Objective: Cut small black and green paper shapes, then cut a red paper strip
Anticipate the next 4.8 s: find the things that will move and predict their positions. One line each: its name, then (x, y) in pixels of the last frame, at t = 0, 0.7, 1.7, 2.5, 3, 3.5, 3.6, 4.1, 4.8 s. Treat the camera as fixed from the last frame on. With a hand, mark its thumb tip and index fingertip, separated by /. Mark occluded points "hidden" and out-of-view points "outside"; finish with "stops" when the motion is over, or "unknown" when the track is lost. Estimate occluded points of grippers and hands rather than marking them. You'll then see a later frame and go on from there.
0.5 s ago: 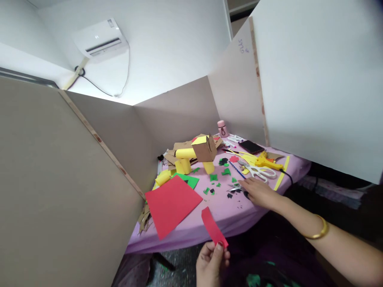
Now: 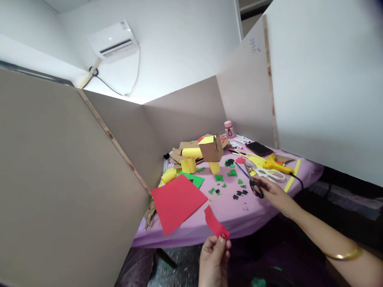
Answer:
red paper strip: (216, 224) (217, 226) (237, 232) (239, 230) (230, 225) (231, 227) (228, 226) (225, 225) (235, 227)
black-handled scissors: (253, 183) (252, 218) (248, 214) (250, 215) (251, 221) (251, 222) (250, 214) (248, 196) (248, 196)
left hand: (225, 237)/(220, 242) (242, 234)/(236, 230) (246, 243)/(241, 254) (251, 243)/(248, 253) (241, 237)/(243, 245) (241, 238)/(240, 243) (237, 235)/(236, 241) (236, 234)/(236, 240) (237, 237)/(239, 244)
right hand: (252, 185)/(246, 181) (241, 232)/(242, 217) (242, 231)/(240, 215) (240, 231)/(241, 219) (242, 239)/(242, 223) (244, 238)/(241, 224) (244, 225)/(239, 213) (240, 214)/(239, 220) (242, 240)/(244, 247)

